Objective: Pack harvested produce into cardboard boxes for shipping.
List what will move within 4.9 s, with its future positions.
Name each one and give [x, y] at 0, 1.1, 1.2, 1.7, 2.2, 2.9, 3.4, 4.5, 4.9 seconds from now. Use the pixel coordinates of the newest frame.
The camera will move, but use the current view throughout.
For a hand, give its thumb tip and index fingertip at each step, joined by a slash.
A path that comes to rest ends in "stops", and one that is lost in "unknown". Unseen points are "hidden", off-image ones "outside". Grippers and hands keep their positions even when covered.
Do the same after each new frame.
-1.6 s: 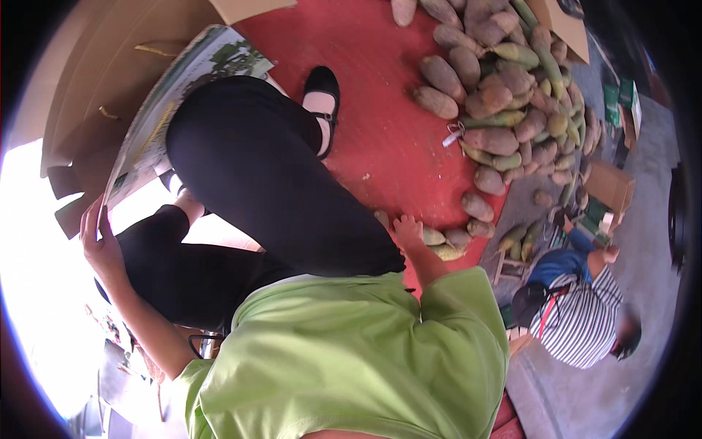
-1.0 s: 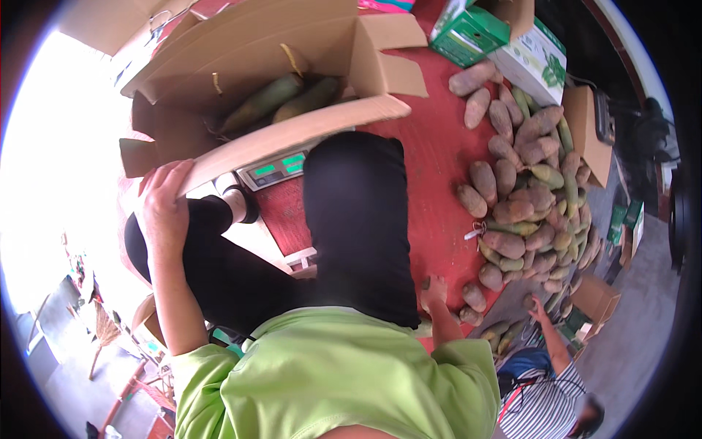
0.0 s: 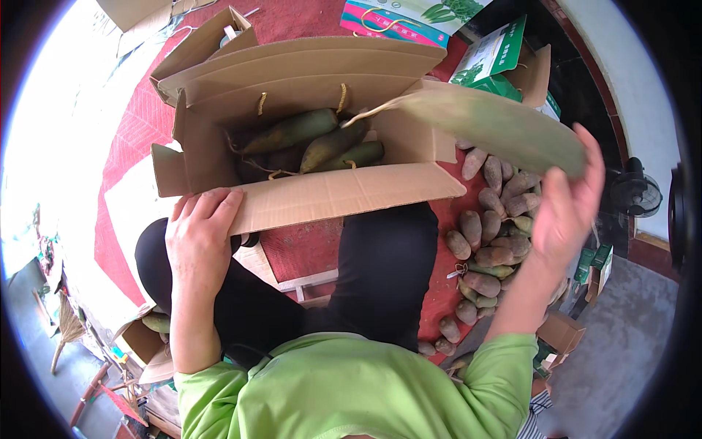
cardboard produce box with yellow handles: [307, 140] [313, 137] [304, 128] [300, 128] [299, 127] [314, 138] [303, 138] [304, 146] [325, 138]
green radish with long root: [494, 130] [350, 148] stops
short brown radish: [457, 245] [457, 245] [457, 245] [454, 240] [435, 264] [422, 275] [457, 246] [275, 154] [275, 154]
left hand: [223, 217]/[234, 192] [199, 211]/[222, 183] [186, 211]/[208, 185] [192, 208]/[211, 181] [185, 211]/[205, 181] [208, 227]/[225, 195] [223, 223]/[233, 200] [211, 220]/[222, 201] [209, 207]/[216, 189]
right hand: [554, 168]/[580, 128] [422, 274]/[426, 276] [411, 283]/[414, 288] [452, 256]/[461, 239] [435, 281]/[452, 262] [422, 289]/[435, 273] [448, 258]/[460, 244] [382, 88]/[379, 54] [468, 227]/[472, 218]

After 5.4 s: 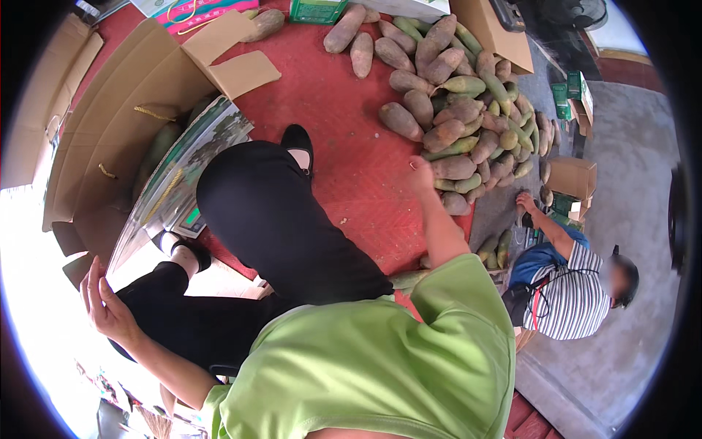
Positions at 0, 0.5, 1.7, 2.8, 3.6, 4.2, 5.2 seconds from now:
cardboard produce box with yellow handles: [154, 154] [137, 175] [90, 227] [77, 282] [77, 270] [95, 254] [89, 251]
plump brown radish: [443, 135] [442, 137] [375, 89] [165, 107] [156, 146] stops
left hand: [97, 276]/[95, 260] [104, 274]/[99, 261] [140, 287]/[118, 278] [118, 287]/[100, 281] [115, 287]/[98, 280] [106, 278]/[96, 268] [117, 250]/[118, 243]
right hand: [403, 170]/[409, 158] [445, 135]/[458, 113] [396, 100]/[405, 71] [159, 107]/[132, 87] [125, 147]/[94, 136] [365, 170]/[362, 170] [196, 12]/outside

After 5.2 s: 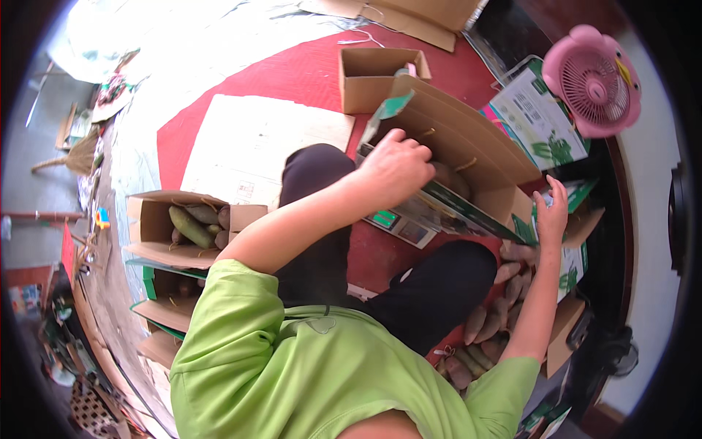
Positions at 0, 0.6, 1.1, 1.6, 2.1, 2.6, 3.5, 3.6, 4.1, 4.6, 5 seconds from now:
cardboard produce box with yellow handles: [452, 176] [436, 149] [289, 108] [200, 171] [207, 167] stops
green-flapped produce box with yellow handles: [573, 214] [573, 214] [573, 214] [573, 214] [573, 214] [573, 214] [573, 214] [573, 214] [573, 214] [565, 215] [567, 233]
left hand: [413, 178]/[417, 177] [383, 154]/[386, 151] [236, 127]/[233, 126] [154, 193]/[155, 196] [199, 171]/[202, 159] [304, 166]/[312, 156] [418, 217]/[422, 213] [406, 211]/[409, 206] [406, 219]/[412, 212] [410, 225]/[417, 216] [411, 222]/[417, 212]
right hand: [538, 193]/[548, 176] [531, 142]/[536, 143] [391, 50]/[396, 47] [239, 144]/[246, 144] [330, 92]/[348, 100] [493, 243]/[490, 246] [443, 316]/[442, 315] [458, 292]/[455, 292] [527, 235]/[532, 234] [539, 217]/[539, 222] [570, 237]/[570, 239]

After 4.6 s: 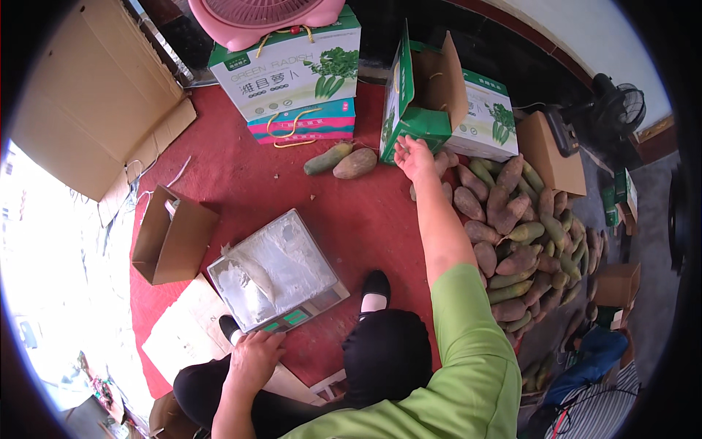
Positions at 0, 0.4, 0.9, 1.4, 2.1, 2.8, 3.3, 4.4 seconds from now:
green-flapped produce box with yellow handles: [420, 104] [434, 132] [445, 199] [232, 250] [244, 297] [257, 306] [255, 295] [255, 313]
oblong brown radish: [485, 259] [485, 259] [485, 259] [485, 259] [485, 259] [485, 259] [464, 268] [435, 316]
left hand: [284, 353]/[282, 336] [281, 351]/[279, 335] [256, 344]/[252, 326] [199, 360]/[147, 360] [226, 356]/[216, 340] [220, 353]/[215, 339] [213, 359]/[213, 350] [223, 370]/[225, 358]
right hand: [404, 136]/[411, 137] [446, 126]/[450, 126] [511, 240]/[505, 241] [380, 253]/[363, 247] [350, 240]/[337, 236] [386, 277]/[381, 270] [457, 273]/[464, 257] [439, 327]/[442, 303]

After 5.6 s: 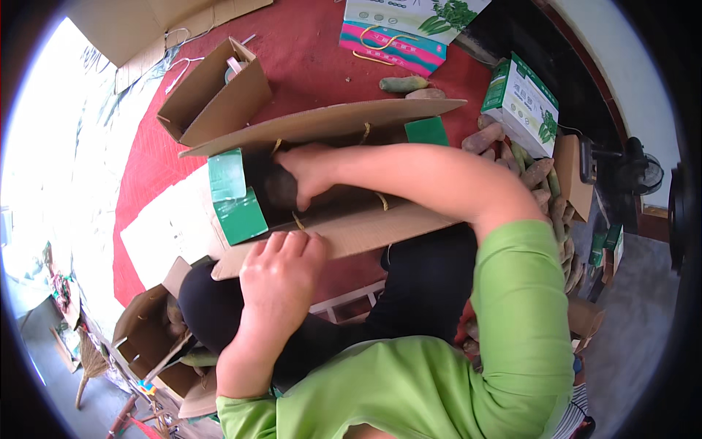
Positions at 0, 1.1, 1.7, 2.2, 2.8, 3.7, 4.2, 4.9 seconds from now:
green-flapped produce box with yellow handles: [324, 181] [356, 168] [339, 160] [349, 177] [330, 185] [347, 183] [352, 168] [355, 170]
oblong brown radish: [282, 187] hidden hidden [299, 196] stops
oval brown radish: [502, 228] [502, 228] [451, 245] [451, 230] [477, 127] [384, 162] [359, 173] [359, 173]
pale green radish: hidden hidden hidden hidden hidden hidden [427, 264] [421, 247]
left hand: [307, 259]/[312, 243] [286, 244]/[296, 228] [270, 249]/[285, 229] [289, 255]/[300, 237] [299, 256]/[307, 240] [297, 251]/[306, 235] [286, 245]/[298, 230] [292, 247]/[302, 234]
right hand: [305, 207]/[280, 167] [484, 189]/[490, 171] [451, 259]/[465, 238] [445, 239]/[464, 220] [471, 199]/[495, 68] [306, 191]/[289, 156] [445, 203]/[450, 192] [407, 273]/[422, 262]

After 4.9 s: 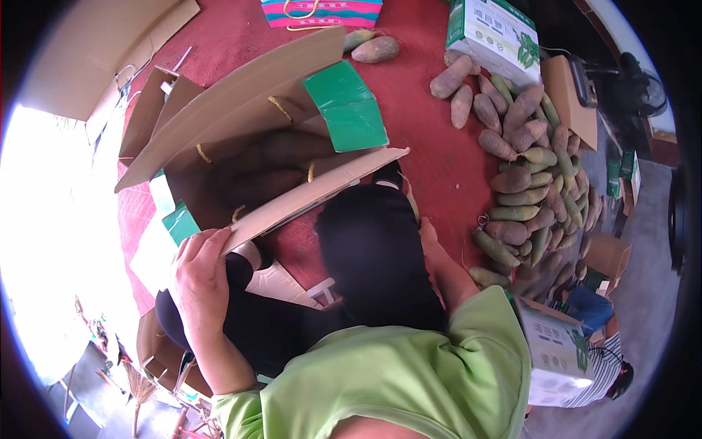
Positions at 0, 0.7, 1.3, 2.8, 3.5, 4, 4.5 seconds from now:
green-flapped produce box with yellow handles: [263, 154] [243, 166] [248, 172] [261, 147] [257, 155] [242, 169] [236, 171]
pale green radish: [412, 206] [276, 49] [284, 133] stops
brownish-green radish: hidden [447, 243] [447, 243] [447, 243] [435, 218] [441, 184] [376, 30]
left hand: [217, 248]/[224, 233] [222, 244]/[225, 231] [220, 241]/[225, 228] [196, 234]/[197, 225] [216, 249]/[221, 233] [227, 257]/[227, 234] [230, 259]/[229, 233]
right hand: [404, 236]/[419, 222] [298, 134]/[276, 32] [265, 126]/[253, 101] [445, 246]/[458, 244] [415, 244]/[411, 238] [446, 200]/[450, 175] [368, 103]/outside

